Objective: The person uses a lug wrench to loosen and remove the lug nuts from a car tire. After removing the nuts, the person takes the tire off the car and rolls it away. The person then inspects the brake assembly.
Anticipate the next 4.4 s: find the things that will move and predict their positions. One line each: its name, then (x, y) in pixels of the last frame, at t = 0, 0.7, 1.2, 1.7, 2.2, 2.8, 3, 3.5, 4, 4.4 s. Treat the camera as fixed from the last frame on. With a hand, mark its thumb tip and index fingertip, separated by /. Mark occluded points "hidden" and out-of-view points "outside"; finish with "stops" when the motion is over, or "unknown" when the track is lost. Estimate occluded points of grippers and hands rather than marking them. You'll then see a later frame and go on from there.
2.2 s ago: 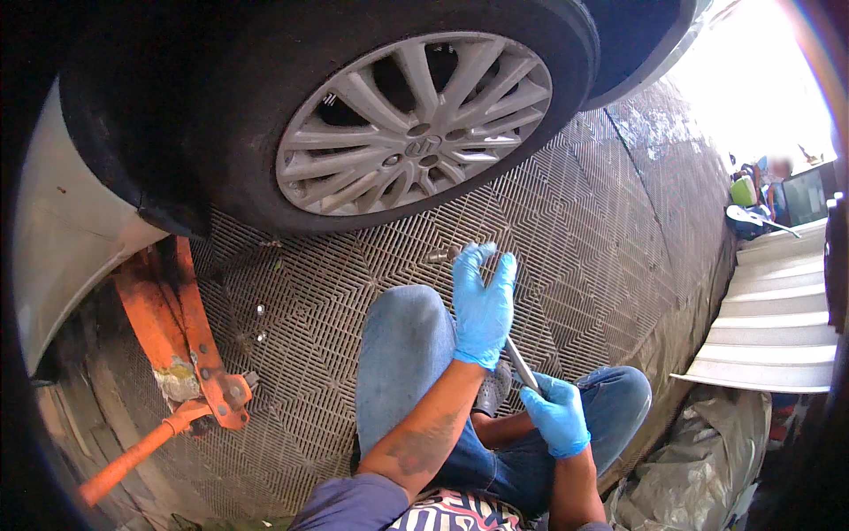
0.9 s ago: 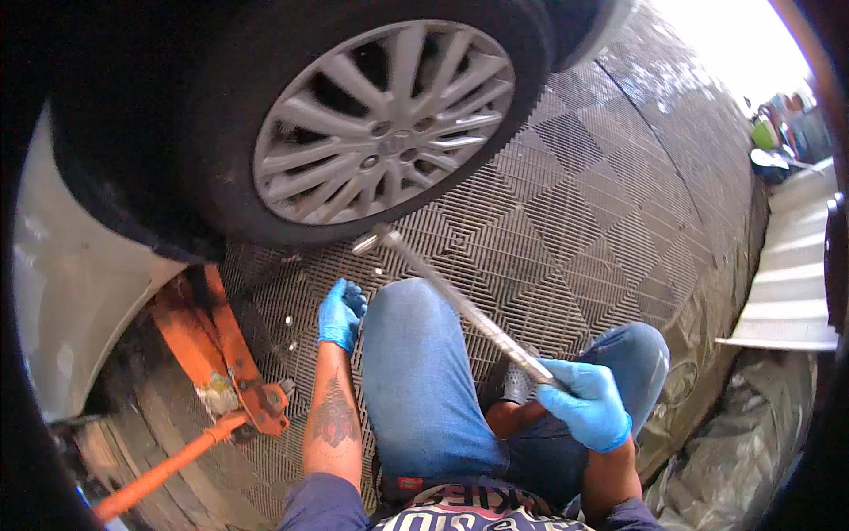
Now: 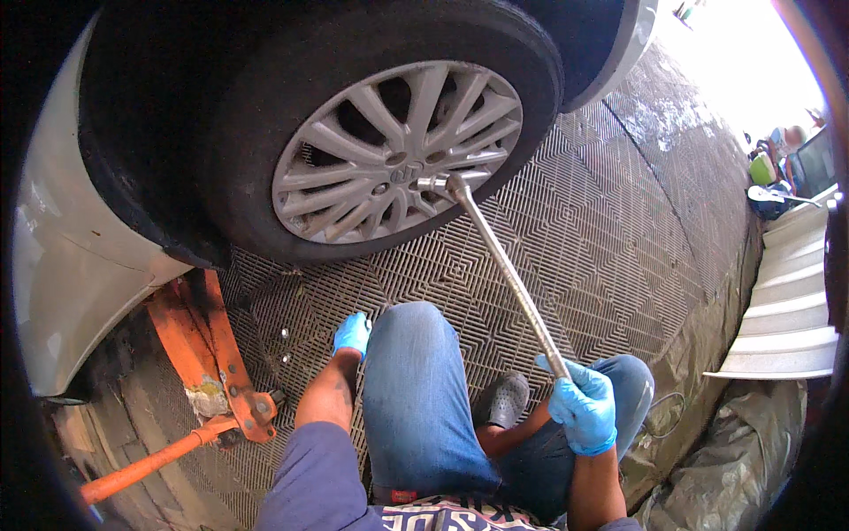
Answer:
long steel lug wrench: (512, 276) (468, 275) (448, 287) (442, 297) (423, 309) (426, 292) (416, 292) (425, 286) (426, 294) (443, 306)
left hand: (368, 325)/(363, 325) (350, 329)/(341, 327) (381, 204)/(406, 204) (383, 208)/(403, 211) (366, 195)/(383, 199) (431, 291)/(437, 318) (428, 281)/(422, 323) (444, 286)/(452, 306) (435, 283)/(444, 313) (424, 280)/(433, 324)
right hand: (558, 383)/(546, 362) (522, 372)/(506, 353) (490, 383)/(482, 363) (482, 400)/(484, 374) (454, 378)/(442, 367) (447, 374)/(457, 365) (437, 376)/(439, 373) (468, 363)/(469, 352) (465, 374)/(464, 375) (478, 383)/(463, 398)

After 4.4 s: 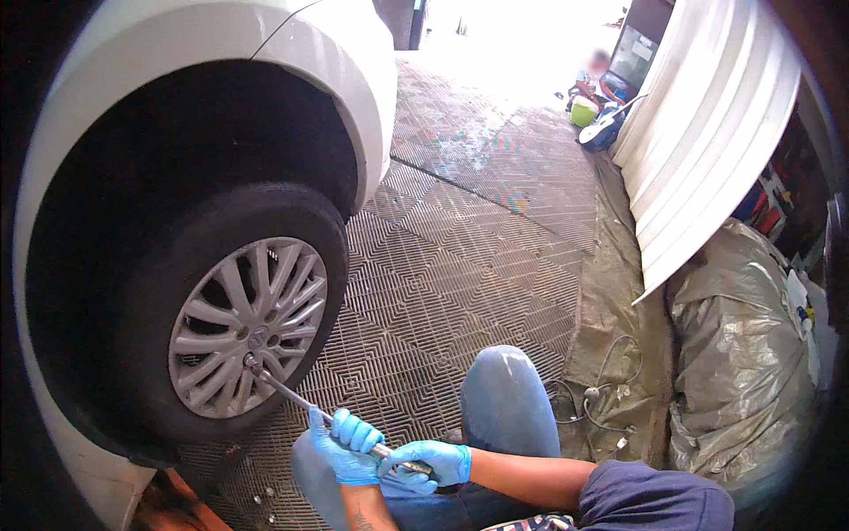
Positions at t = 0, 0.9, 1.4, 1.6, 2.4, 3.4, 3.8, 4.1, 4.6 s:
left hand: (310, 409)/(336, 437) (310, 413)/(333, 439) (311, 411)/(332, 439) (319, 403)/(336, 424) (327, 410)/(340, 430) (327, 406)/(340, 437) (325, 412)/(339, 427) (323, 412)/(345, 430) (310, 409)/(343, 428)
right hand: (392, 460)/(390, 476) (383, 465)/(386, 477) (383, 468)/(383, 476) (380, 475)/(386, 468) (383, 475)/(395, 468) (380, 484)/(385, 478) (384, 481)/(388, 474) (389, 466)/(389, 466) (392, 469)/(395, 461)

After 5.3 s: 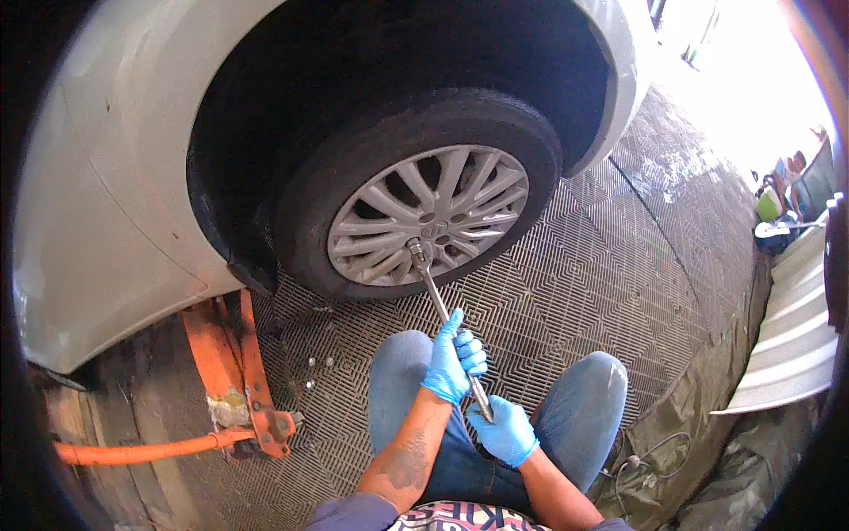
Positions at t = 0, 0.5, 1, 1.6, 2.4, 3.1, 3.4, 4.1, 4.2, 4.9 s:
long steel lug wrench: (450, 327) (454, 324) (447, 329) (452, 346) (460, 342) (466, 336) (408, 371) (329, 416) (320, 414) hidden
chrome lug nut: hidden hidden hidden (412, 245) (416, 242) hidden hidden (318, 325) (318, 325) hidden
left hand: (453, 309)/(452, 346) (458, 301)/(457, 334) (447, 296)/(444, 328) (408, 255)/(418, 257) (411, 246)/(422, 244) (400, 260)/(408, 262) (348, 319)/(361, 317) (309, 372)/(313, 374) (308, 376)/(311, 381) (329, 301)/(323, 296)
right hand: (472, 415)/(478, 414) (477, 406)/(477, 399) (460, 406)/(459, 404) (471, 397)/(459, 395) (480, 389)/(472, 397) (507, 396)/(514, 381) (466, 416)/(454, 401) (429, 438)/(419, 408) (438, 424)/(431, 392) (580, 281)/(575, 252)

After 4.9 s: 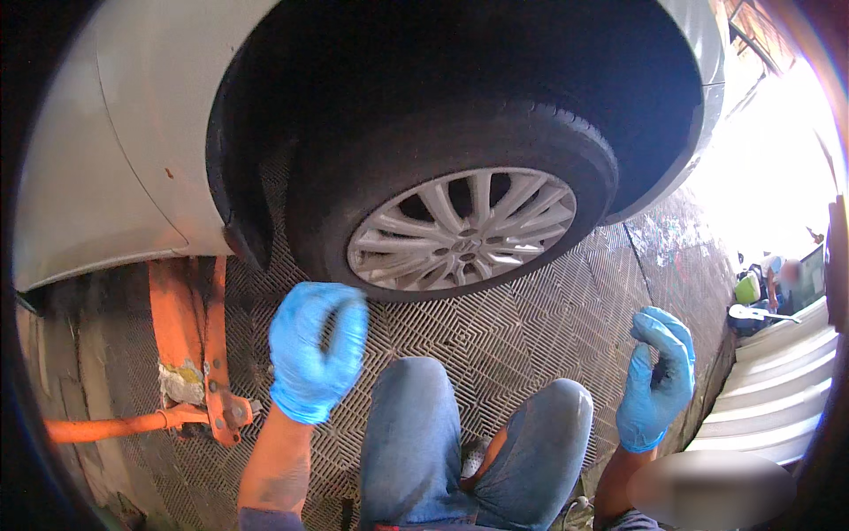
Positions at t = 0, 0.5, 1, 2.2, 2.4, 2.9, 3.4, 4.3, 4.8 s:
car wheel with black tire and silver rim: (463, 231) (463, 238) (466, 237) (434, 229) (436, 227) (440, 227) (439, 231) (459, 258) (442, 261)
left hand: (361, 309)/(356, 302) (513, 81)/(493, 64) (506, 144)/(499, 127) (405, 197)/(403, 201) (406, 198)/(400, 201) (410, 190)/(409, 198) (407, 194)/(404, 202) (458, 330)/(449, 338) (417, 322)/(431, 335)
right hand: (636, 349)/(644, 324) (514, 66)/(523, 48) (509, 64)/(512, 74) (510, 79)/(516, 81) (506, 79)/(513, 84) (526, 86)/(536, 89) (520, 87)/(529, 88) (637, 254)/(635, 239) (565, 151)/(589, 118)

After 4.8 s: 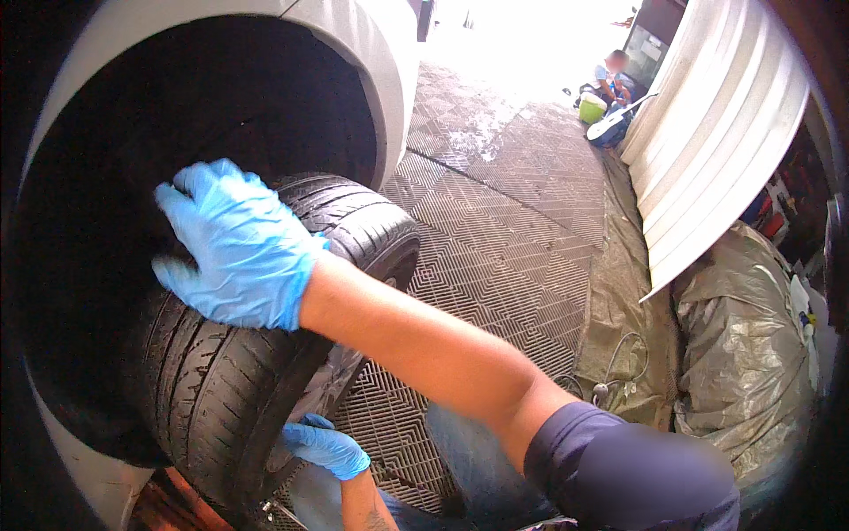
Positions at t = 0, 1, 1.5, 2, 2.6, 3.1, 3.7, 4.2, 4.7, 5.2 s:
car wheel with black tire and silver rim: (272, 348) (281, 317) (286, 319) (302, 308) (338, 318) (303, 330) (327, 379) (393, 404) outside outside
left hand: (269, 427)/(298, 420) (313, 390)/(300, 388) (299, 387)/(315, 396) (297, 395)/(325, 402) (347, 466)/(359, 467) (391, 457)/(407, 432) (433, 358)/(428, 372) (499, 342)/(466, 364) (543, 471)/(522, 494) outside
right hand: (163, 261)/(174, 197) (197, 236)/(228, 171) (196, 234)/(242, 219) (212, 236)/(244, 206) (257, 272)/(253, 207) (315, 318)/(281, 256) (343, 250)/(336, 240) (350, 341)/(370, 324) outside/(383, 486) outside

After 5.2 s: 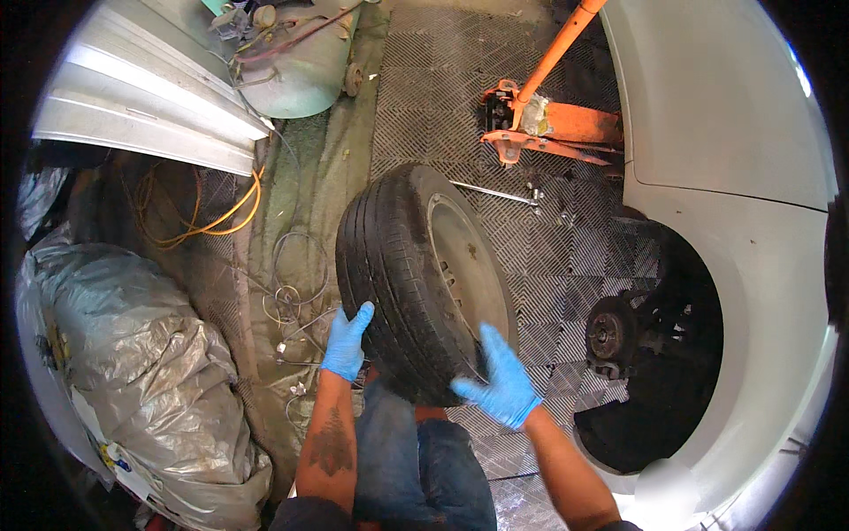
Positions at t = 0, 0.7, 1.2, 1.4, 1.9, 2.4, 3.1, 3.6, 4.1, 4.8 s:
car wheel with black tire and silver rim: (422, 285) (436, 161) (408, 68) (431, 31) outside outside outside (503, 6) (497, 18) (481, 43)
left hand: (370, 309)/(366, 295) (451, 284)/(409, 240) (373, 34)/(367, 55) outside/(376, 13) outside outside outside outside outside (392, 4)/(396, 18)
right hand: (457, 376)/(492, 324) (502, 116)/(514, 112) (444, 103)/(478, 99) (465, 15)/(481, 43) (426, 22)/(471, 26) outside (520, 4)/(499, 8) (498, 34)/(490, 29) (479, 51)/(475, 45) (470, 53)/(467, 51)

